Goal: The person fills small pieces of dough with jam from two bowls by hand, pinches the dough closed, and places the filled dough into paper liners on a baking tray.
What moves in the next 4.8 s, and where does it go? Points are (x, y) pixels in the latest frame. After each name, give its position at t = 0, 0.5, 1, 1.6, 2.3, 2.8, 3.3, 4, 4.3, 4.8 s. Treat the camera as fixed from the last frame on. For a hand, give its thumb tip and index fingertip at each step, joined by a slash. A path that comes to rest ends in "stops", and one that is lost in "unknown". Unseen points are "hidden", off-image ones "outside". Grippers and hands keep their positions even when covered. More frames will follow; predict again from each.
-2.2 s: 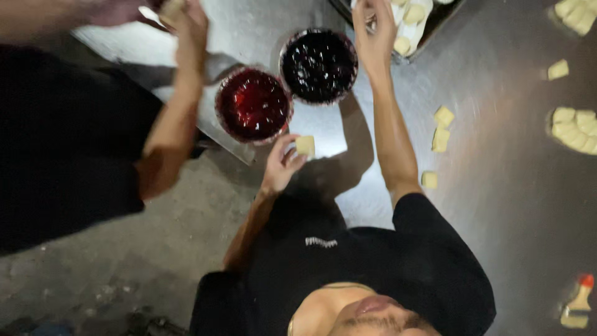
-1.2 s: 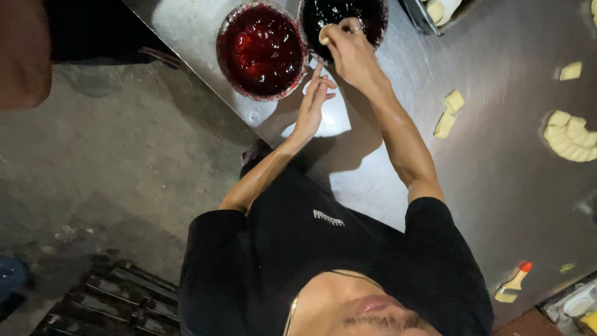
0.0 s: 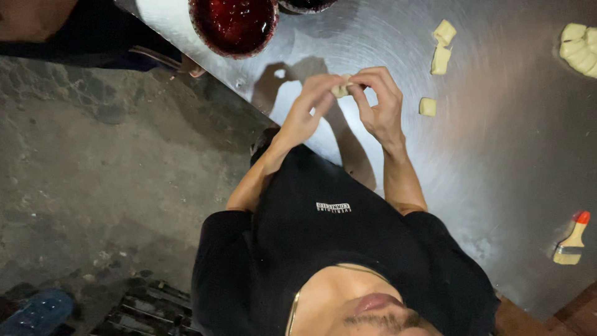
small dough piece: (341, 88) (349, 76) hidden hidden hidden hidden hidden hidden hidden hidden
small dough piece: (427, 106) (427, 106) (427, 106) (429, 82) (251, 38) (265, 24) (307, 87) (225, 40) (258, 52) (310, 87)
left hand: (334, 100)/(342, 78) (345, 86)/(345, 56) (417, 82)/(425, 68) (420, 93)/(432, 72) (250, 45)/(238, 27) (263, 27)/(250, 10) (294, 90)/(290, 81) (229, 71)/(222, 60) (238, 63)/(231, 44) (288, 100)/(291, 68)
right hand: (350, 85)/(352, 80) (375, 79)/(373, 75) (335, 100)/(340, 94) (366, 63)/(372, 61) unknown

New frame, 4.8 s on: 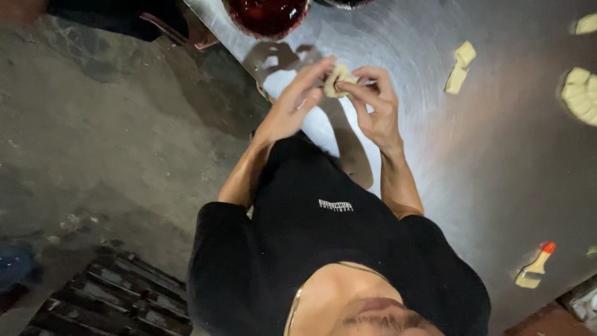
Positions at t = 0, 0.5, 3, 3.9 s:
small dough piece: (339, 81) (364, 80) outside hidden
small dough piece: (456, 79) (456, 79) (456, 79) (357, 85)
left hand: (318, 91)/(327, 58) (367, 88)/(369, 72) (224, 28)/outside (363, 106)/(362, 79)
right hand: (350, 95)/(343, 82) (378, 87)/(385, 79) outside (374, 100)/(382, 82)

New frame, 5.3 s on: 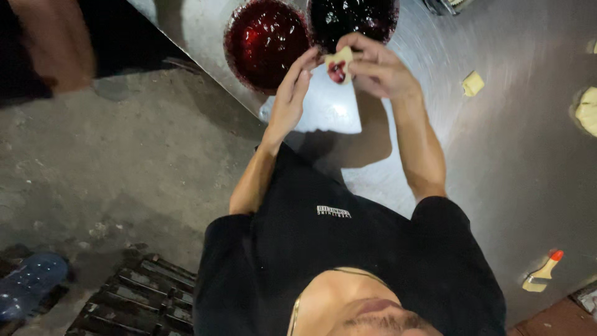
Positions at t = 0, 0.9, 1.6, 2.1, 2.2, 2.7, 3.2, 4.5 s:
small dough piece: (339, 66) (375, 163) (392, 127) (386, 129) (383, 127) hidden hidden outside
left hand: (306, 73)/(310, 55) (364, 174)/(375, 161) (389, 135)/(384, 126) (369, 155)/(373, 140) (357, 157)/(360, 144) (321, 154)/(321, 143) (357, 143)/(360, 132) (303, 80)/(302, 69)
right hand: (349, 68)/(339, 53) (380, 174)/(388, 171) (402, 138)/(411, 131) (389, 147)/(389, 144) (390, 134)/(390, 131) (377, 134)/(378, 131) (408, 129)/(409, 130) outside

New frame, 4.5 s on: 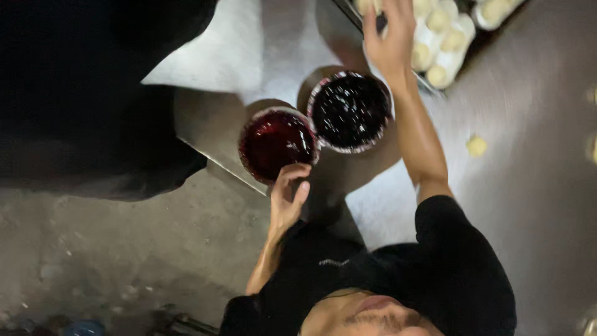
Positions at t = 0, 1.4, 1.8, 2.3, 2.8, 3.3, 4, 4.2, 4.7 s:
small dough piece: (477, 146) (325, 190) (279, 170) (290, 179) (350, 234) (392, 267) (399, 210) (395, 204) hidden
left hand: (309, 185)/(307, 174) (313, 216)/(309, 202) (277, 197)/(273, 180) (273, 201)/(260, 186) (332, 221)/(341, 213) (380, 296)/(382, 258) (401, 219)/(405, 200) (390, 219)/(404, 196) (333, 227)/(326, 214)
right hand: (372, 4)/outside (330, 199)/(330, 188) (284, 180)/(277, 174) (292, 178)/(288, 176) (375, 242)/(360, 237) (398, 274)/(404, 273) (408, 223)/(411, 218) (409, 214)/(408, 209) (378, 193)/(381, 188)

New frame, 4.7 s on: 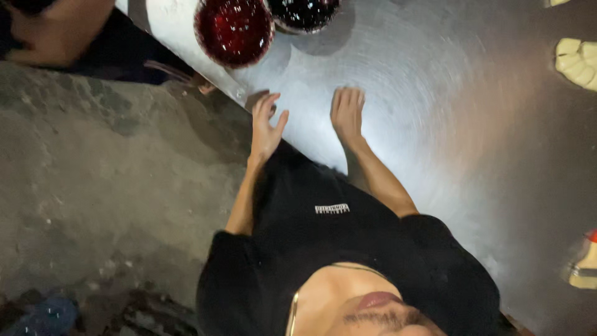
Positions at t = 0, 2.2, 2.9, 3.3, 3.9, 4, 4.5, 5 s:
small dough piece: (558, 2) (558, 2) hidden hidden (358, 89) (349, 94) (316, 52) (307, 49)
left hand: (288, 116)/(280, 98) (277, 46)/(279, 32) (355, 88)/(359, 80) (375, 63)/(381, 56) (361, 66)/(360, 48) (344, 73)/(344, 61) (291, 60)/(289, 56) (296, 56)/(288, 51)
right hand: (340, 101)/(342, 94) outside (513, 62)/(516, 59) (554, 65)/(567, 61) (369, 76)/(368, 64) (355, 80)/(352, 68) (301, 31)/(298, 21) (287, 11)/(286, 10)

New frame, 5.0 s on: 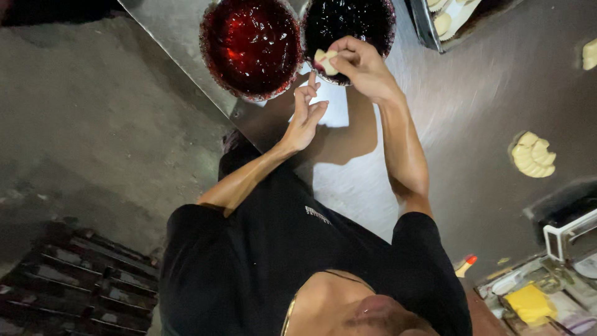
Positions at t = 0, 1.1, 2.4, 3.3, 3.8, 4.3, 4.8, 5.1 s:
small dough piece: (326, 62) (390, 279) hidden hidden (436, 152) hidden hidden hidden
left hand: (323, 104)/(316, 94) (355, 207)/(369, 200) (346, 187)/(353, 181) (353, 162)/(361, 154) (365, 143)/(376, 132) (302, 16)/outside outside (343, 157)/(354, 144)
right hand: (334, 60)/(331, 53) (367, 208)/(377, 207) (370, 158)/(374, 155) (387, 153)/(387, 153) (428, 146)/(426, 138) unknown

